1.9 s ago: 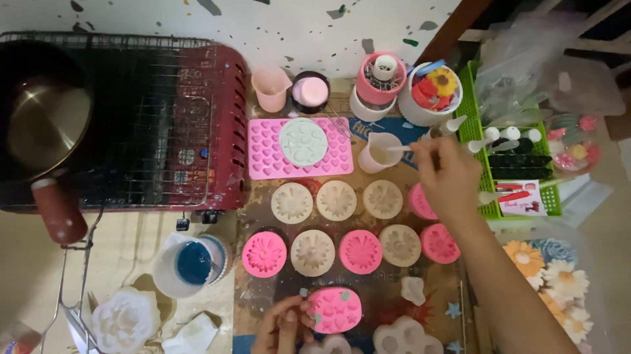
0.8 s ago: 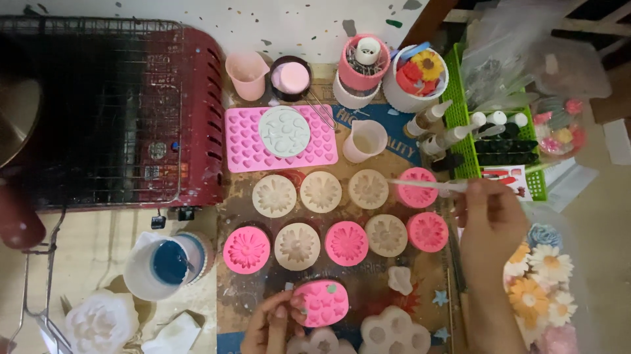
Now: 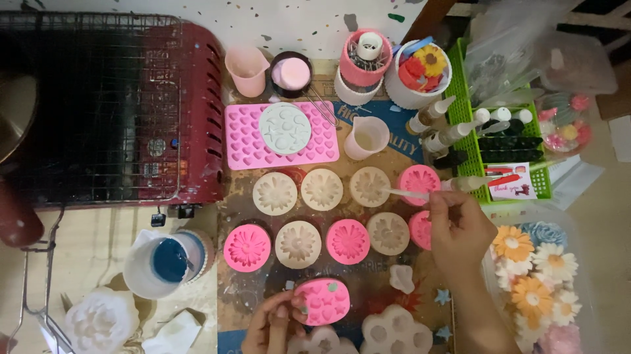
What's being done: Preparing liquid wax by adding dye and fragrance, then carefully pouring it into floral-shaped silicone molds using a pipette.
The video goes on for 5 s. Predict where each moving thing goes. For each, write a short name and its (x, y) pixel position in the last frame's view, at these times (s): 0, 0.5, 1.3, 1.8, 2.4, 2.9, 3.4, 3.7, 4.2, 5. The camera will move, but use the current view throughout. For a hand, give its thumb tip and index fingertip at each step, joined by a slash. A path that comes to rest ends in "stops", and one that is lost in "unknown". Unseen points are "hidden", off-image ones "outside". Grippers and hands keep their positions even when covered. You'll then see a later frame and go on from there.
clear plastic pipette: (412, 195) (411, 195) (439, 160) (389, 136) (395, 135) (477, 172) (475, 203) (470, 203) (467, 207) (462, 199)
left hand: (281, 309)/(287, 294) (282, 310)/(288, 294) (282, 311)/(289, 295) (286, 313)/(293, 300) stops
right hand: (435, 195)/(439, 196) (432, 196)/(435, 200) (480, 170)/(482, 175) (409, 133)/(411, 136) (401, 133)/(408, 127) (527, 187)/(520, 183) (509, 214)/(506, 210) (498, 214)/(496, 214) (495, 217)/(494, 219) (489, 208)/(489, 213)

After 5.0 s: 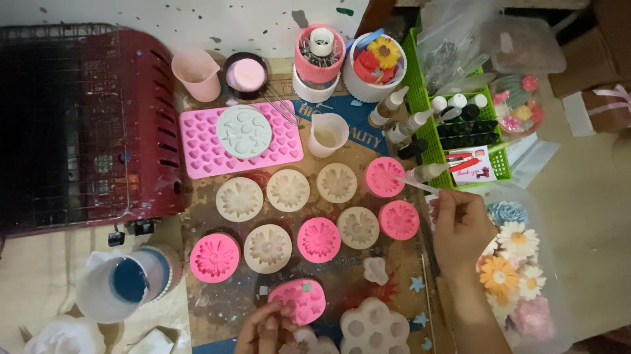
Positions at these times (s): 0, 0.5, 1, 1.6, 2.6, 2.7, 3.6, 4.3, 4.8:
clear plastic pipette: (422, 186) (411, 155) (348, 129) (350, 130) (284, 232) (295, 219) (361, 210) (274, 234) (264, 253)
round pink flower mold: (215, 258) (215, 258) (215, 258) (215, 258) (215, 263) (211, 265) (215, 288) (206, 258) (206, 258)
left hand: (270, 322)/(275, 307) (272, 326)/(279, 312) (256, 340)/(260, 325) (233, 342)/(232, 327) (237, 281)/(188, 270) (234, 280)/(184, 273) (223, 300)/(181, 287) (226, 296)/(205, 274) (229, 313)/(205, 288)
right hand: (446, 193)/(448, 197) (453, 166)/(453, 178) (362, 122)/(370, 127) (372, 123)/(378, 121) (320, 222)/(316, 222) (337, 214)/(333, 213) (413, 213)/(406, 208) (303, 228)/(301, 222) (282, 248)/(285, 240)

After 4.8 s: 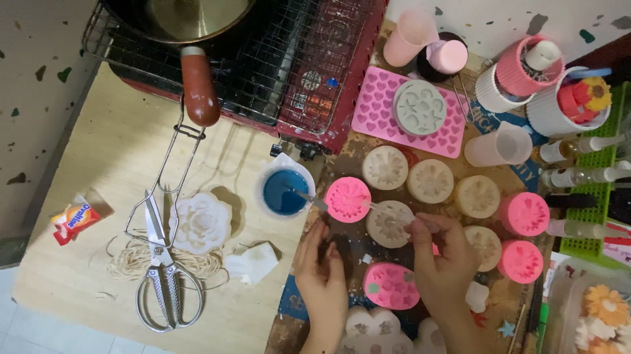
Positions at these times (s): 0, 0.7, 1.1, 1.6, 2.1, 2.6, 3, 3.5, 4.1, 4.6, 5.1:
clear plastic pipette: (396, 218) (395, 218) (396, 215) (394, 218) (578, 172) (534, 145) (535, 141) (521, 227) (440, 244) (437, 251) (436, 252)
left hand: (331, 254)/(320, 223) (330, 256)/(322, 227) (332, 258)/(323, 229) (333, 257)/(324, 229) (332, 265)/(320, 239) (334, 270)/(326, 241) (337, 270)/(327, 242) (338, 272)/(328, 245) (334, 276)/(323, 248) stops
right hand: (420, 222)/(422, 216) (416, 228)/(421, 226) (413, 222)/(419, 222) (412, 227)/(419, 226) outside (551, 145)/(553, 156) (554, 141)/(564, 145) (588, 241)/(572, 243) (473, 256)/(472, 248) (460, 267)/(466, 259) (458, 268)/(462, 264)

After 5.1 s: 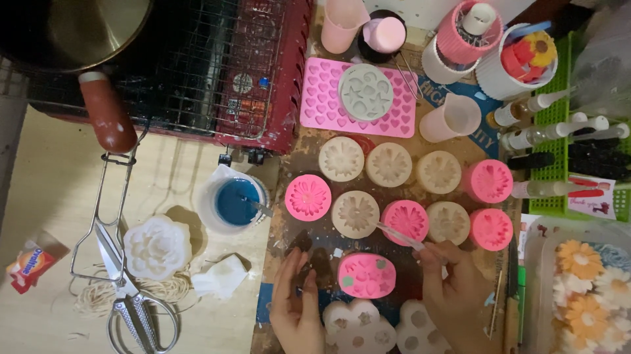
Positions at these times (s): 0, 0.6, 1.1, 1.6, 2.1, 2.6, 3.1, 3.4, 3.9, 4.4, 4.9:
clear plastic pipette: (406, 239) (405, 237) (525, 157) (485, 116) (488, 117) (507, 133) (475, 243) (462, 248) (459, 255) (452, 255) (447, 256)
left hand: (308, 279)/(296, 253) (310, 279)/(297, 253) (307, 282)/(293, 257) (313, 281)/(298, 255) (313, 286)/(301, 258) (311, 289)/(300, 259) stops
right hand: (428, 252)/(432, 248) (423, 250)/(431, 243) (584, 177)/(578, 194) (503, 118)/(507, 124) (500, 115)/(511, 113) (546, 144)/(551, 134) (530, 258)/(520, 253) (497, 263)/(495, 255) (489, 276)/(495, 267) (477, 274)/(487, 266) (477, 280)/(485, 277)

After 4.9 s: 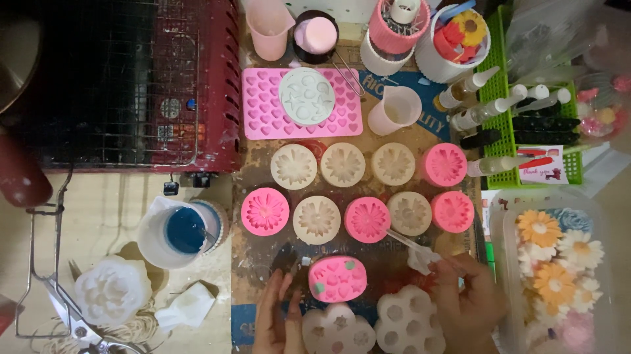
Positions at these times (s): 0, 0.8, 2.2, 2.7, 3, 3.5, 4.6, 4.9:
clear plastic pipette: (414, 246) (445, 246) (422, 108) (429, 105) (455, 123) (494, 157) (444, 122) (444, 121)
left hand: (290, 305)/(274, 278) (292, 305)/(278, 277) (285, 314)/(268, 290) (285, 317)/(268, 289) (285, 316)/(268, 288) (286, 315)/(267, 288) (272, 324)/(254, 298) (262, 324)/(245, 298)
right hand: (444, 265)/(452, 261) (481, 263)/(482, 269) (437, 106)/(447, 108) (445, 102)/(457, 98) (497, 129)/(498, 128) (551, 173)/(538, 178) (484, 129)/(485, 138) (479, 131)/(482, 140)

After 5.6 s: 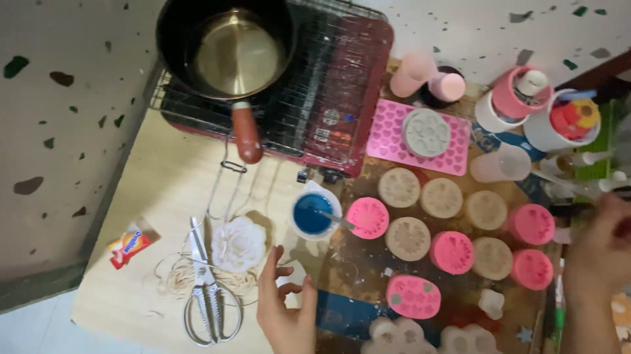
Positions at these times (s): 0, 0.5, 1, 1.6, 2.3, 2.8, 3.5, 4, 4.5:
clear plastic pipette: (564, 183) (343, 226) (336, 224) (347, 236) (561, 308) (549, 301) stops
left hand: (306, 279)/(274, 247) (322, 284)/(272, 232) (327, 284)/(278, 232) (329, 297)/(286, 257) (373, 330)/(345, 298) (378, 331)/(352, 299) (374, 325)/(349, 296) stops
right hand: (605, 208)/(594, 206) (388, 234)/(392, 225) (350, 238)/(360, 231) (370, 246)/(376, 234) (625, 343)/(610, 333) (587, 324)/(585, 319) (579, 329)/(580, 329) stops

